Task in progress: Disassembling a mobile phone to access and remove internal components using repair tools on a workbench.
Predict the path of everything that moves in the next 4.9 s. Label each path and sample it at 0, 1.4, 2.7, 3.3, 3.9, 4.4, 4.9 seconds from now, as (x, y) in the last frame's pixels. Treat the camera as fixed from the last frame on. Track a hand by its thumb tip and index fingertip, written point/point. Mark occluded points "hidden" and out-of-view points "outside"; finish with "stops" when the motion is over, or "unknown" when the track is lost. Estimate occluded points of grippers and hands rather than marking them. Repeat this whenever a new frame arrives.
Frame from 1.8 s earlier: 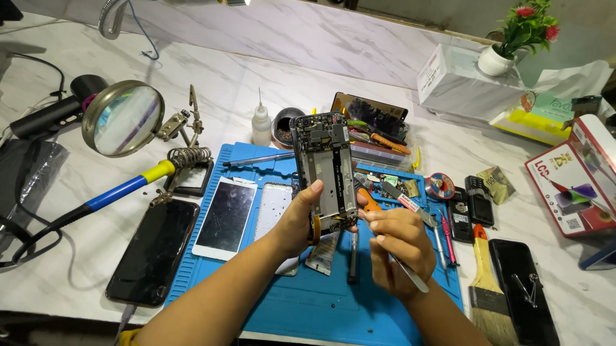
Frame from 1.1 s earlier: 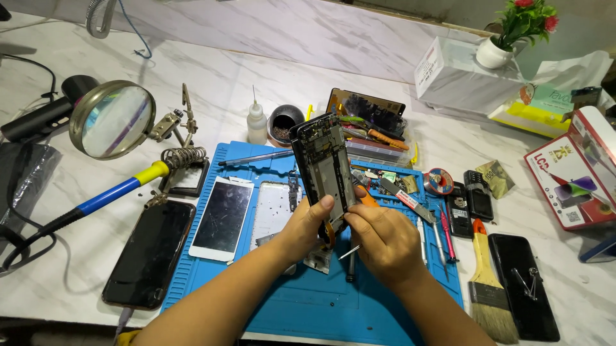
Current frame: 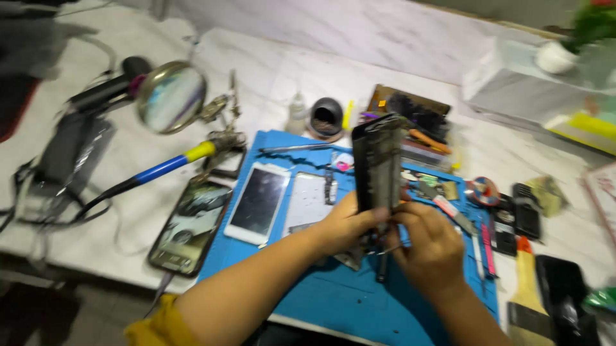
opened smartphone chassis with exposed circuit board: (378, 178) (380, 170) (386, 172) (382, 172) (382, 183) (375, 179) (366, 174)
silver metal tweezers: hidden (401, 249) (411, 244) (402, 263) (399, 265) (402, 265) (398, 257)
left hand: (388, 212)/(402, 196) (383, 205)/(398, 189) (377, 195)/(389, 167) (381, 198)/(387, 169) (379, 212)/(397, 184) (380, 213)/(392, 188) (359, 190)/(395, 181)
right hand: (394, 222)/(394, 216) (395, 214)/(398, 212) (393, 222)/(404, 214) (392, 227)/(393, 217) (393, 225)/(396, 227) (389, 226)/(392, 226) (380, 222)/(379, 218)

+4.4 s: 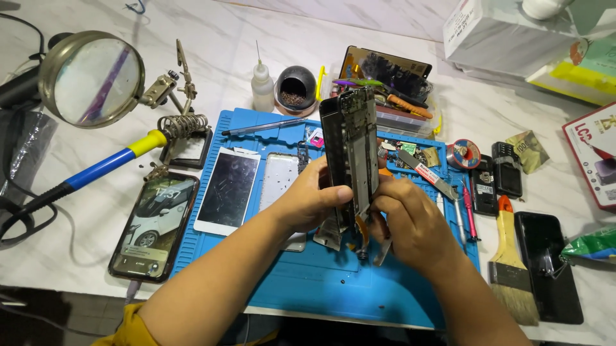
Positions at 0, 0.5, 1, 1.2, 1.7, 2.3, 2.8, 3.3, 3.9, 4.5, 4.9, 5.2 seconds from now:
opened smartphone chassis with exposed circuit board: (351, 154) (342, 149) (343, 154) (340, 155) (335, 150) (366, 183) (378, 184) (352, 158) (346, 155) (342, 153) (332, 146) (333, 147)
silver metal tweezers: (385, 245) (380, 237) (368, 242) (374, 239) (389, 227) hidden hidden (415, 226) (418, 222) (400, 230) (387, 228) (380, 229)
left hand: (358, 192)/(372, 163) (335, 168)/(375, 153) (349, 173)/(378, 159) (348, 186)/(374, 160) (343, 197)/(366, 152) (358, 177)/(376, 142) (374, 185)/(373, 142) (349, 159)/(347, 121) (337, 147)/(347, 122) (338, 148)/(333, 116) (344, 154)/(301, 113) (347, 158)/(301, 115)
right hand: (369, 204)/(372, 204) (360, 201)/(359, 196) (357, 200)/(358, 205) (362, 197)/(364, 203) (366, 196)/(366, 186) (362, 206)/(391, 162) (381, 198)/(388, 153) (365, 222)/(370, 206) (378, 223)/(364, 199) (364, 218)/(363, 187) (368, 196)/(379, 193) (365, 193)/(375, 196)

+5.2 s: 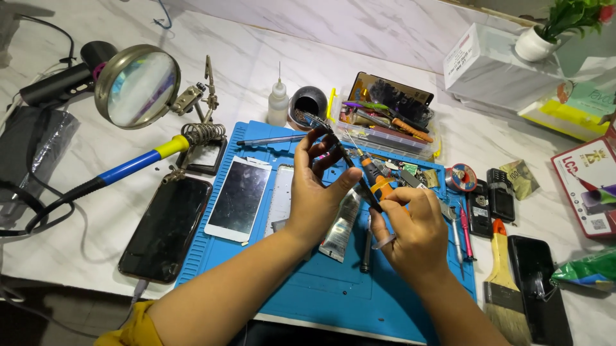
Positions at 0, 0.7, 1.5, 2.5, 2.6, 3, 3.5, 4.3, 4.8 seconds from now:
opened smartphone chassis with exposed circuit board: (346, 161) (341, 159) (344, 162) (381, 191) (388, 198) (396, 213) (400, 212) (406, 220) (403, 218)
silver metal tweezers: (386, 240) (419, 241) hidden hidden hidden hidden hidden hidden hidden
left hand: (360, 172)/(317, 131) (345, 155)/(321, 130) (324, 148)/(359, 143) (365, 187)/(389, 174) (368, 192)/(389, 179) (384, 208)/(404, 193) (390, 212)/(412, 197) (391, 224)/(414, 211) (388, 220)/(414, 207)
right hand: (374, 205)/(383, 209) (395, 213)/(397, 205) (388, 205)/(393, 189) (366, 218)/(404, 188) (369, 216)/(408, 188) (392, 202)/(437, 184) (403, 199)/(443, 180) (400, 226)/(415, 213) (400, 225)/(411, 202)

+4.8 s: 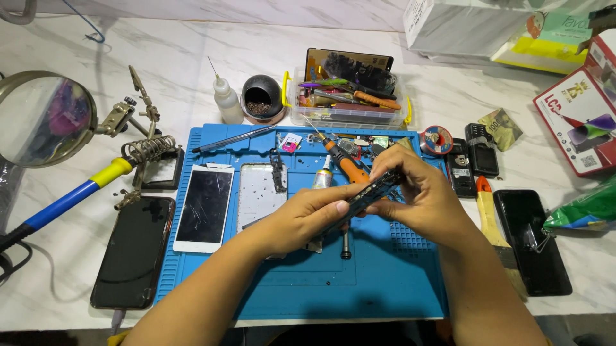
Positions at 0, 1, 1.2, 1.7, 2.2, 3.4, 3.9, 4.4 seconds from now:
opened smartphone chassis with exposed circuit board: (364, 200) (364, 195) (363, 196) (347, 191) (343, 185) (309, 161) (309, 160) (304, 161)
left hand: (345, 207)/(374, 186) (345, 203)/(370, 184) (344, 204)/(369, 185) (332, 172)/(354, 157) (309, 165)/(356, 151) (275, 146)/(323, 141) (275, 145)/(320, 143) (276, 141)/(324, 146)
right hand: (363, 208)/(371, 181) (363, 189)/(373, 173) (366, 185)/(377, 175) (349, 183)/(393, 127) (306, 217)/(352, 164) (321, 216)/(321, 209) (321, 215)/(323, 211) (321, 218)/(317, 215)

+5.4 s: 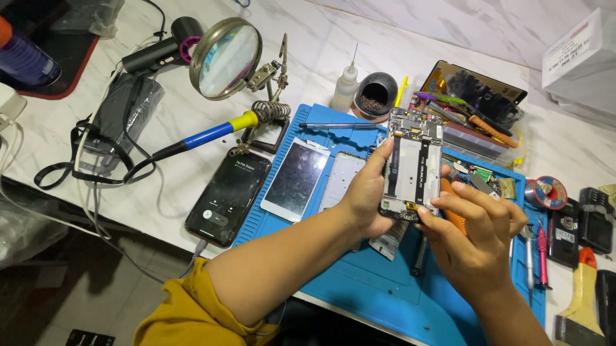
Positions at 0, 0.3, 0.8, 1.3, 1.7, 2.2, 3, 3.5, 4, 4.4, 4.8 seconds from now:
opened smartphone chassis with exposed circuit board: (413, 166) (413, 165) (410, 163) (445, 180) (498, 178) (509, 177) (505, 174) (507, 175) (506, 174) (506, 173) (480, 173)
left hand: (392, 138)/(442, 156) (392, 136)/(443, 154) (392, 136)/(437, 144) (421, 161)/(443, 154) (451, 223)/(477, 166) (202, 234)/(206, 212) (234, 259)/(238, 223) (212, 231)/(212, 201) (250, 227)/(243, 195) (229, 227)/(230, 194) (445, 261)/(452, 197)
right hand: (424, 217)/(422, 216) (424, 218)/(421, 212) (420, 221)/(427, 204) (448, 234)/(443, 178) (496, 238)/(495, 159) (508, 234)/(513, 151) (500, 222)/(509, 159) (503, 225)/(511, 151) (503, 224)/(509, 151) (503, 223)/(506, 156) (466, 226)/(480, 157)

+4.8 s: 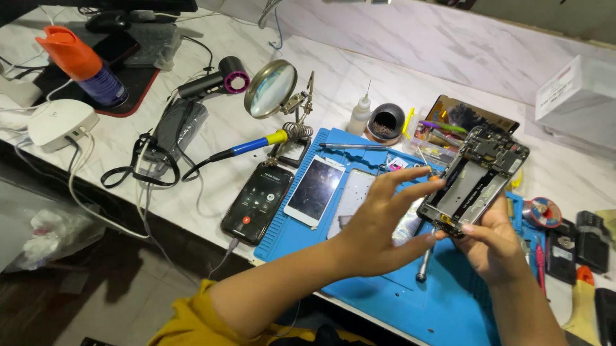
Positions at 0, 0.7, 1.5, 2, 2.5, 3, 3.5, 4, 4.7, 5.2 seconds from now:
opened smartphone chassis with exposed circuit board: (474, 183) (457, 186) (456, 178) (460, 175) (466, 174) (470, 173) (455, 181) (446, 185) (443, 180) (457, 186)
left hand: (439, 239)/(441, 186) (442, 213)/(444, 166) (442, 210)/(443, 159) (441, 211)/(444, 155) (440, 210)/(448, 154) (437, 212)/(455, 162) (428, 165)/(442, 169) (430, 166)/(428, 178) (450, 187)/(421, 141) (449, 213)/(454, 158)
right hand: (463, 226)/(474, 171) (458, 224)/(468, 183) (452, 217)/(461, 180) (453, 220)/(464, 180) (451, 221)/(472, 181) (456, 227)/(473, 187) (444, 231)/(467, 188) (439, 235)/(453, 190) (442, 226)/(460, 198) (438, 233)/(462, 185)

